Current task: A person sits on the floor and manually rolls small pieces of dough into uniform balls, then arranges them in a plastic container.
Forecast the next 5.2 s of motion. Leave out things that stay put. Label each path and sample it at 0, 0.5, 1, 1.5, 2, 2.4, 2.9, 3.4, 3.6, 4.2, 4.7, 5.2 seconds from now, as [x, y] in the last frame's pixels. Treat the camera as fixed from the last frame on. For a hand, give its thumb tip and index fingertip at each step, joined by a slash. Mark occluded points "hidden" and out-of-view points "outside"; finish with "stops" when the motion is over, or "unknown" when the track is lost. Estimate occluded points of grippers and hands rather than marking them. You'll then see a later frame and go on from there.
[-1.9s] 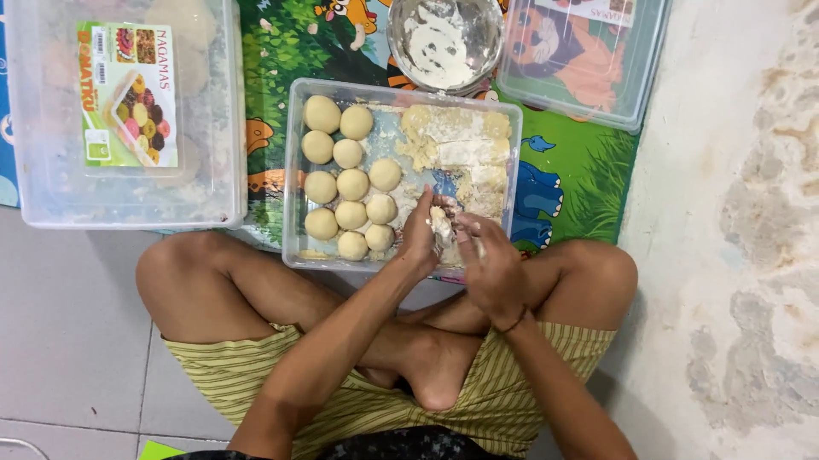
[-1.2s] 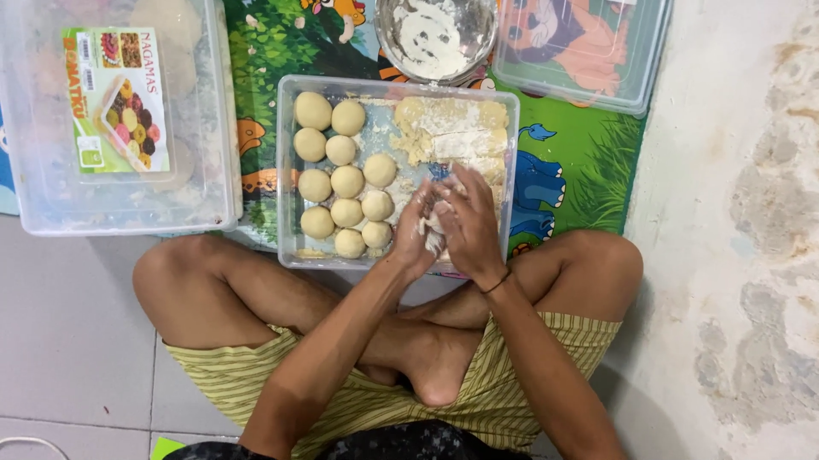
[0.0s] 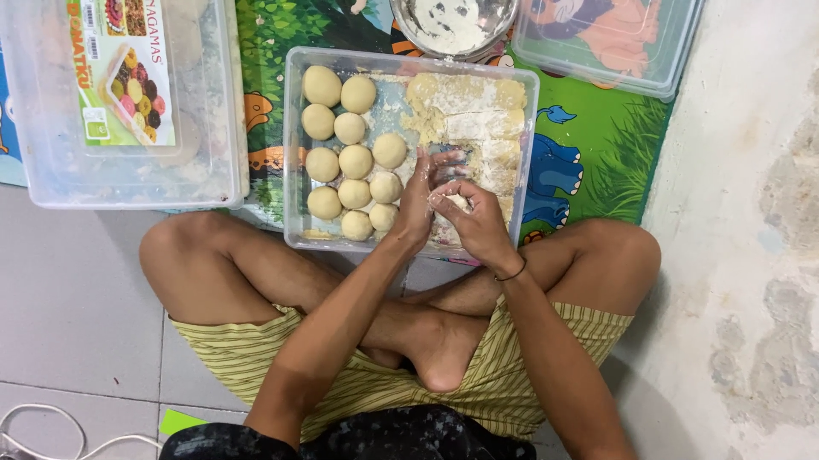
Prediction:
small piece of dough: [456, 204] [461, 204] [470, 230] [495, 199] [505, 191] [505, 190] [495, 192] [491, 197] [434, 138] [456, 166] [512, 209] [495, 198]
left hand: [419, 148]/[459, 149] [399, 142]/[455, 138] [414, 141]/[431, 186] [459, 164]/[462, 173] [465, 173]/[467, 166] [475, 188]/[469, 171] [485, 200]/[483, 180] [512, 184]/[508, 188] [437, 119]/[431, 125] [438, 127]/[448, 124] [514, 232]/[520, 193] [504, 242]/[525, 204]
right hand: [426, 200]/[430, 197] [443, 190]/[436, 185] [464, 189]/[456, 208] [508, 159]/[498, 172] [520, 158]/[510, 161] [520, 155]/[509, 164] [510, 157]/[492, 156] [583, 189]/[531, 198] [523, 179]/[481, 161] [487, 179]/[480, 154] [525, 170]/[498, 147] [524, 163]/[490, 159]

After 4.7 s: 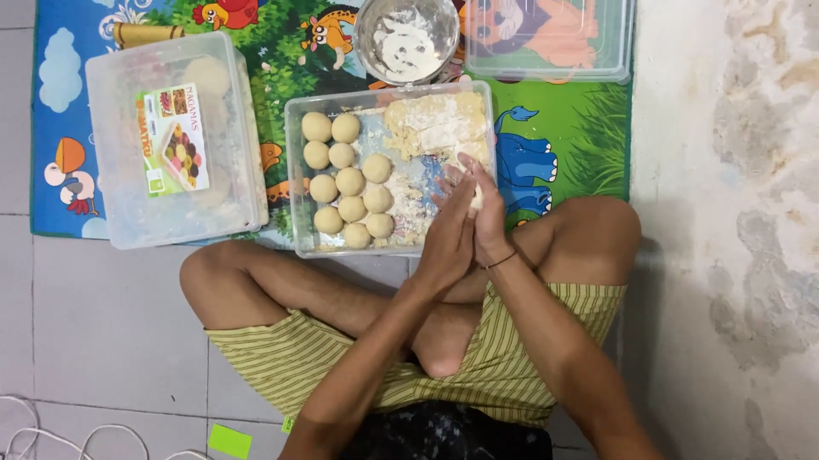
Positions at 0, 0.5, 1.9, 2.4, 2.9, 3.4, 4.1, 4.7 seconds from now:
small piece of dough: [476, 197] [471, 197] [382, 185] [384, 201] [413, 168] [431, 180] [435, 183] [396, 159]
left hand: [473, 211]/[473, 178] [486, 234]/[489, 192] [369, 156]/[384, 170] [364, 159]/[380, 199] [398, 168]/[414, 163] [430, 210]/[432, 200] [396, 206]/[402, 197] [368, 162]/[386, 158]
right hand: [481, 162]/[464, 154] [492, 164]/[466, 168] [371, 248]/[373, 190] [392, 197]/[387, 176] [438, 153]/[408, 180] [435, 161]/[434, 145] [445, 143]/[431, 166] [405, 170]/[412, 144]

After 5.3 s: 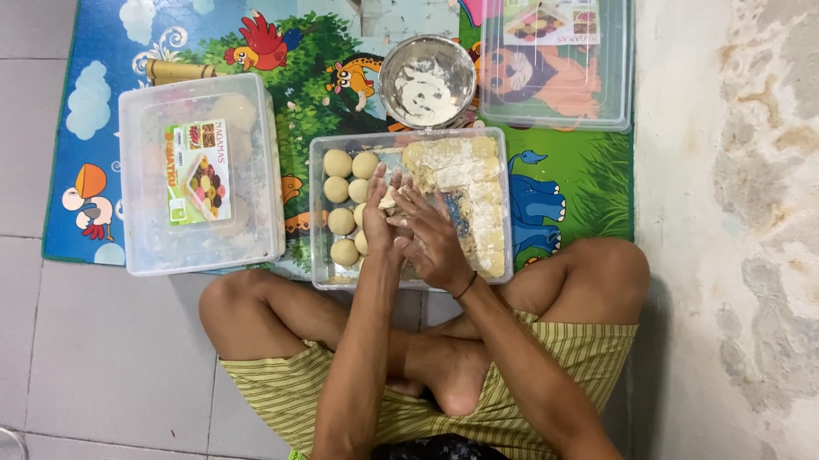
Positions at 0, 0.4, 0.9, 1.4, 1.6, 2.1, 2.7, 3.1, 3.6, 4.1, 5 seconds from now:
small piece of dough: [390, 202] [403, 202] [404, 212] [452, 218] [448, 212] [452, 218] [464, 218] [417, 210] [389, 191] [426, 203] [440, 217]
left hand: [379, 182]/[382, 169] [383, 168]/[402, 182] [375, 173]/[406, 202] [459, 236]/[466, 215] [449, 235]/[456, 219] [449, 243]/[464, 226] [431, 230]/[430, 212] [398, 188]/[414, 192] [365, 162]/[383, 179] [418, 187]/[436, 201] [411, 195]/[416, 182]
right hand: [394, 241]/[384, 219] [394, 249]/[396, 197] [444, 191]/[428, 185] [468, 186]/[443, 185] [478, 183]/[444, 183] [459, 191]/[448, 204] [492, 171]/[476, 204] [427, 205]/[410, 186] [439, 202]/[423, 187] [463, 187]/[431, 187] [445, 191]/[434, 198]

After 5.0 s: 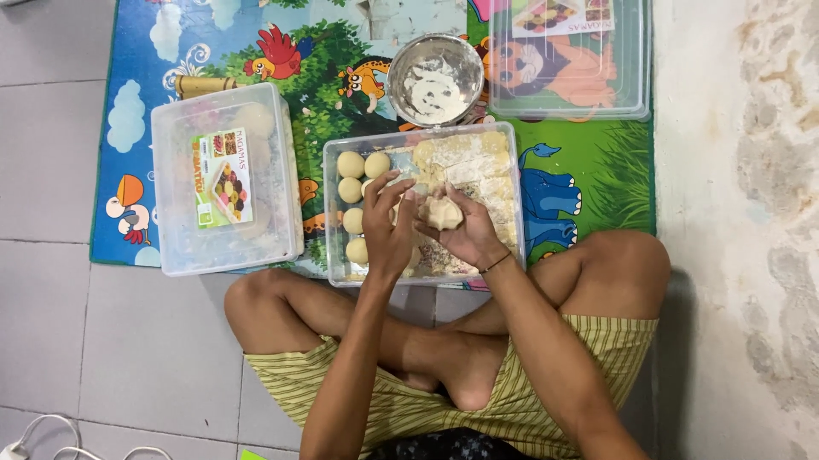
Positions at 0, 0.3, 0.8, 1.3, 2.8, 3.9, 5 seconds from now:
small piece of dough: [443, 212] [448, 210] [458, 211] [443, 201] [423, 211] [461, 220] [387, 207]
left hand: [409, 191]/[414, 178] [407, 206]/[413, 197] [407, 206]/[414, 201] [408, 200]/[423, 193] [386, 179]/[428, 174] [411, 204]/[416, 201] [370, 181]/[377, 196]
right hand: [447, 186]/[437, 194] [440, 203]/[441, 182] [475, 167]/[462, 198] [468, 182]/[442, 183] [454, 182]/[424, 185] [464, 179]/[463, 214] [437, 198]/[419, 201]

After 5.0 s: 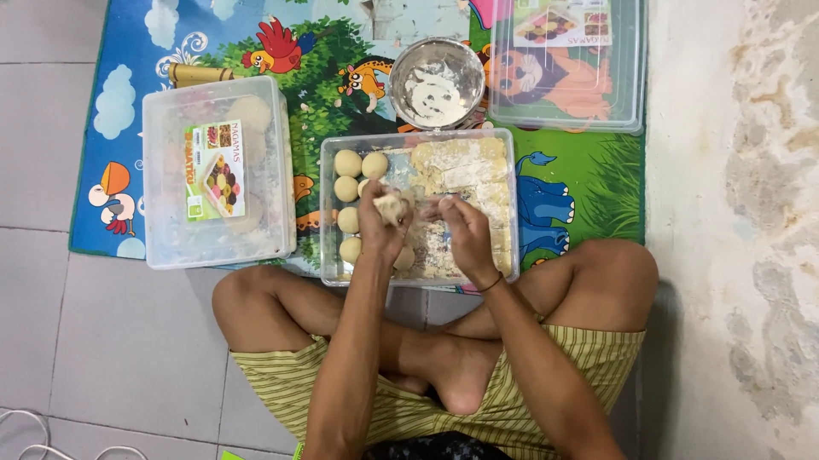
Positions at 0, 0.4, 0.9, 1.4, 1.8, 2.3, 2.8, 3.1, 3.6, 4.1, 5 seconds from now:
small piece of dough: [392, 206] [430, 209] [467, 211] [456, 207] [397, 201] [404, 218] [457, 214] [461, 233] [413, 205] [389, 219] [463, 229]
left hand: [375, 178]/[381, 194] [408, 189]/[434, 196] [452, 226]/[452, 217] [386, 205]/[428, 199] [368, 183]/[393, 186] [384, 182]/[402, 217] [421, 221]/[460, 217] [386, 202]/[413, 200] [393, 195]/[420, 198] [371, 185]/[382, 211] [400, 202]/[421, 200]
right hand: [444, 199]/[425, 201] [459, 191]/[431, 198] [485, 180]/[464, 190] [481, 191]/[447, 195] [451, 195]/[421, 204] [454, 192]/[433, 202] [474, 183]/[450, 189] [472, 184]/[469, 216] [433, 214]/[414, 199] [436, 200]/[423, 202] [476, 181]/[471, 209]

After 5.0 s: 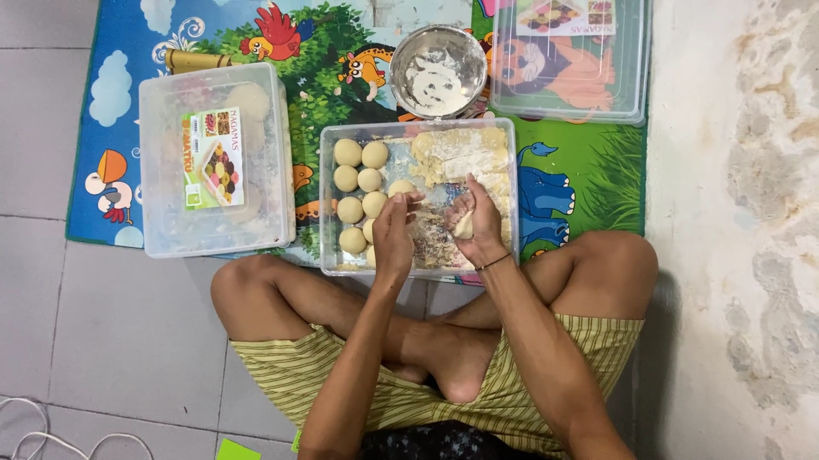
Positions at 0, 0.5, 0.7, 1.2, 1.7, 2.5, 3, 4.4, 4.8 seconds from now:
small piece of dough: [463, 224] [415, 200] [396, 199] [430, 210] [468, 211] [453, 214] [423, 223] [447, 229] [424, 230]
left hand: [400, 197]/[421, 195] [391, 181]/[423, 185] [372, 177]/[388, 191] [400, 185]/[436, 190] [416, 207]/[439, 209] [437, 206]/[462, 199] [413, 184]/[419, 204] [410, 206]/[426, 203] [402, 193]/[413, 219]
right hand: [475, 176]/[471, 204] [429, 210]/[422, 237] [437, 198]/[419, 215] [458, 181]/[428, 191] [482, 176]/[466, 212] [462, 184]/[452, 198] [434, 207]/[415, 208] [454, 189]/[451, 220] [461, 191]/[441, 201]

